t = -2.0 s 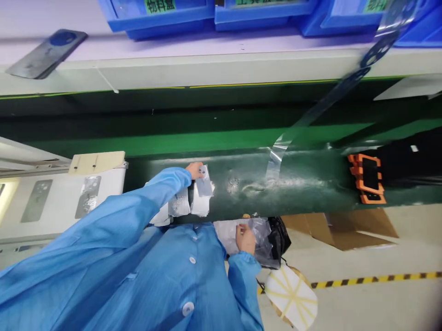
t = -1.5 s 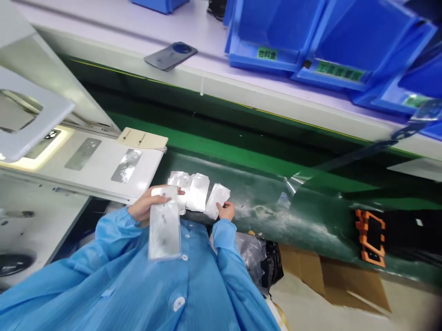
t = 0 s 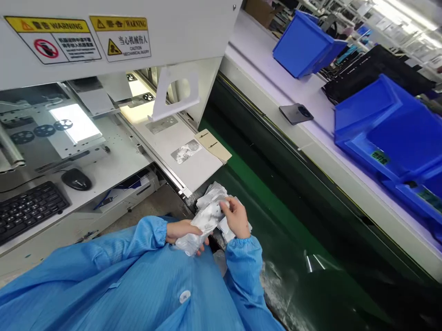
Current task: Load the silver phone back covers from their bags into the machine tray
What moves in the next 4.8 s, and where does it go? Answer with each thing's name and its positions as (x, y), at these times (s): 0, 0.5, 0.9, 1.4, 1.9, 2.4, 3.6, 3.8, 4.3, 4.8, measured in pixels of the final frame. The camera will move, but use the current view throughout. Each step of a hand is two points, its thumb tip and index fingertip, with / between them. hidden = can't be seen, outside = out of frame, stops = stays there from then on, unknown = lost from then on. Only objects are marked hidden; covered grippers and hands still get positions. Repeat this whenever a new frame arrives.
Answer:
clear plastic bag: (197, 232) (186, 223) (177, 222) (159, 217) (160, 220) (160, 218) (255, 302) hidden hidden hidden
silver phone back cover: (211, 213) (212, 202) (210, 203) hidden hidden hidden hidden hidden hidden hidden
silver phone back cover: (198, 222) (189, 216) (203, 181) (200, 161) (200, 163) (198, 162) (185, 152) stops
clear plastic bag: hidden hidden hidden hidden hidden hidden (253, 232) (271, 223) (192, 229) (187, 219)
silver phone back cover: hidden hidden hidden hidden hidden hidden hidden (329, 238) (203, 223) (181, 207)
left hand: (204, 234)/(210, 235) (196, 217)/(203, 216) (187, 216)/(197, 214) (167, 208)/(177, 206) (168, 210)/(177, 208) (168, 209)/(177, 207) (261, 228)/(264, 223) (275, 219)/(273, 212) (207, 215)/(214, 214) (191, 234)/(200, 228)
right hand: (225, 201)/(225, 202) (221, 188)/(221, 186) (221, 162)/(219, 165) (190, 168)/(197, 163) (192, 172)/(197, 165) (190, 171)/(195, 163) (256, 277)/(249, 278) (264, 250)/(260, 249) (200, 230)/(197, 225) (203, 192)/(202, 197)

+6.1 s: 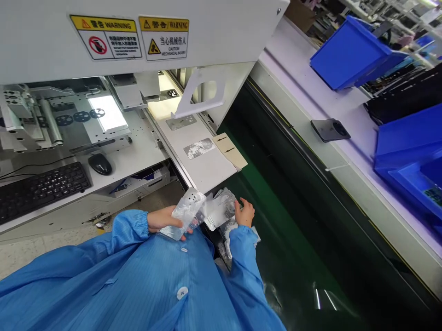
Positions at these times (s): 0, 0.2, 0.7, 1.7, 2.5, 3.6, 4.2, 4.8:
clear plastic bag: (185, 214) (192, 216) (182, 215) (174, 211) (178, 221) (269, 327) hidden hidden
silver phone back cover: (184, 212) (190, 213) (181, 214) (211, 165) (202, 154) stops
clear plastic bag: hidden hidden hidden hidden hidden (269, 248) (208, 229) (179, 232)
silver phone back cover: hidden hidden hidden hidden hidden (301, 265) (231, 237) (171, 237)
left hand: (185, 227)/(195, 217) (189, 230)/(198, 221) (179, 230)/(189, 224) (168, 220)/(178, 212) (186, 222)/(191, 218) (275, 246)/(276, 239) (224, 215)/(233, 216) (189, 224)/(200, 226)
right hand: (235, 200)/(237, 197) (210, 205)/(211, 191) (209, 182)/(207, 183) (204, 172)/(208, 166) (175, 227)/(180, 204) (274, 313)/(276, 318) (218, 235)/(212, 233) (200, 209)/(199, 209)

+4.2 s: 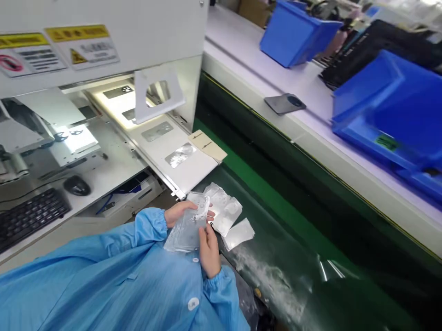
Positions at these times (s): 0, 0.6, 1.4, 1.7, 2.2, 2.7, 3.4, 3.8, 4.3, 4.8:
clear plastic bag: (187, 224) (154, 232) (176, 223) (163, 209) (122, 197) (133, 193) (155, 192) (157, 196) (160, 199) (164, 194)
silver phone back cover: (189, 222) (158, 229) (182, 215) (184, 187) (189, 165) (192, 165) (171, 145) stops
silver phone back cover: hidden hidden hidden hidden (119, 196) (130, 192) (151, 190) (157, 192) (167, 177) (209, 203)
left hand: (200, 207)/(212, 206) (162, 222)/(176, 222) (185, 215)/(194, 216) (173, 199)/(181, 200) (129, 187)/(137, 186) (140, 183)/(149, 181) (160, 188)/(169, 186) (159, 182)/(170, 191) (160, 194)/(170, 198) (168, 190)/(175, 196)
right hand: (198, 228)/(194, 228) (173, 205)/(174, 206) (195, 191)/(196, 191) (197, 162)/(198, 164) (188, 165)/(195, 157) (186, 174)/(191, 166) (172, 162)/(171, 166) (164, 178)/(168, 174) (183, 161)/(187, 165) (225, 191)/(228, 194)

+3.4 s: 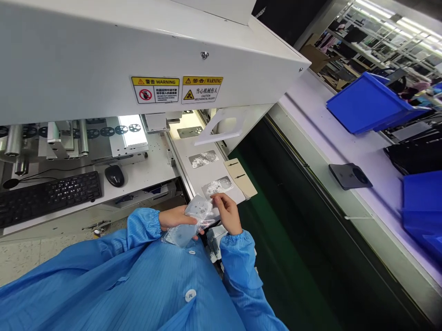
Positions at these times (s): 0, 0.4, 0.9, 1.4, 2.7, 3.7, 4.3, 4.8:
clear plastic bag: (191, 222) (191, 227) (192, 230) (196, 225) (202, 234) (188, 226) (186, 227) (215, 286)
silver phone back cover: (189, 220) (192, 222) (207, 211) (227, 240) (226, 239) hidden hidden hidden
silver phone back cover: hidden hidden hidden (194, 223) (206, 222) (223, 197) (223, 196) (222, 185)
left hand: (199, 223)/(205, 220) (197, 213)/(201, 222) (196, 227)/(201, 232) (202, 224)/(205, 230) (202, 236)/(205, 233) (193, 224)/(197, 224) (193, 223)/(196, 220) (220, 278)/(222, 268)
right hand: (216, 197)/(211, 198) (204, 212)/(206, 206) (227, 200)/(227, 203) (248, 236)/(249, 239) (225, 210)/(220, 209) (216, 202)/(224, 195) (218, 202)/(224, 192) (214, 288)/(213, 273)

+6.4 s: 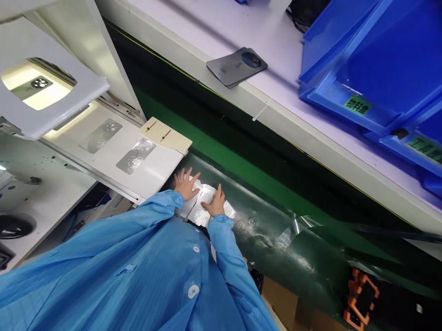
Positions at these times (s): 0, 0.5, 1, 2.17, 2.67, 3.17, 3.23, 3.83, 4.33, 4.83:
stack of silver phone covers: (189, 197) (188, 192) (189, 191) (186, 193) (185, 191) (182, 190) (182, 189) (181, 188) (180, 188) (183, 194)
clear plastic bag: (229, 210) (229, 210) (229, 210) (229, 210) (229, 210) (229, 210) (229, 210) (229, 210) (229, 210) (217, 222)
left hand: (198, 190)/(197, 175) (200, 187)/(199, 182) (202, 185)/(201, 175) (181, 191)/(177, 189) (184, 191)/(178, 189) (179, 185)/(174, 187) (179, 184)/(174, 187) (176, 182)/(172, 185) (179, 184)/(173, 186) (188, 194)/(184, 177)
right hand: (203, 203)/(219, 185) (203, 203)/(206, 184) (204, 196)/(210, 181) (181, 192)/(197, 188) (183, 189)/(199, 185) (183, 188)/(196, 190) (183, 187)/(196, 190) (184, 186)/(196, 186) (181, 191)/(190, 191) (219, 220)/(232, 211)

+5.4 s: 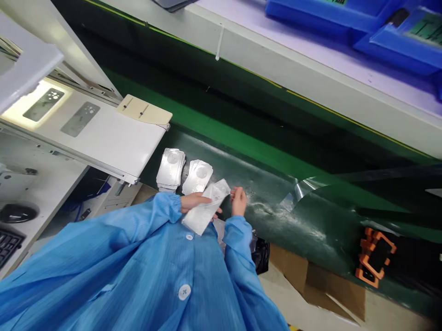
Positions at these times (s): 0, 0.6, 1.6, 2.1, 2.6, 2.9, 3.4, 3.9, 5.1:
clear plastic bag: (206, 207) (165, 203) (59, 209) (58, 197) (82, 201) (91, 197) (163, 207) (239, 248) hidden
silver phone back cover: (207, 206) (210, 202) (109, 135) (111, 133) (98, 129) stops
silver phone back cover: hidden (174, 199) (90, 203) (93, 193) (137, 173) (183, 163) (199, 173) stops
bagged silver phone covers: hidden hidden hidden hidden hidden hidden (201, 189) (226, 192) (229, 191)
left hand: (216, 199)/(220, 202) (172, 185)/(182, 191) (52, 195)/(74, 192) (53, 183)/(74, 182) (85, 188)/(102, 191) (93, 188)/(109, 191) (171, 202)/(170, 203) (223, 200)/(225, 183) (236, 190)/(235, 182)
right hand: (231, 187)/(231, 189) (215, 194)/(222, 188) (104, 136)/(110, 124) (102, 146)/(106, 138) (107, 141)/(119, 144) (172, 140)/(178, 144) (172, 195)/(176, 190) (234, 236)/(232, 236) (227, 198)/(235, 199)

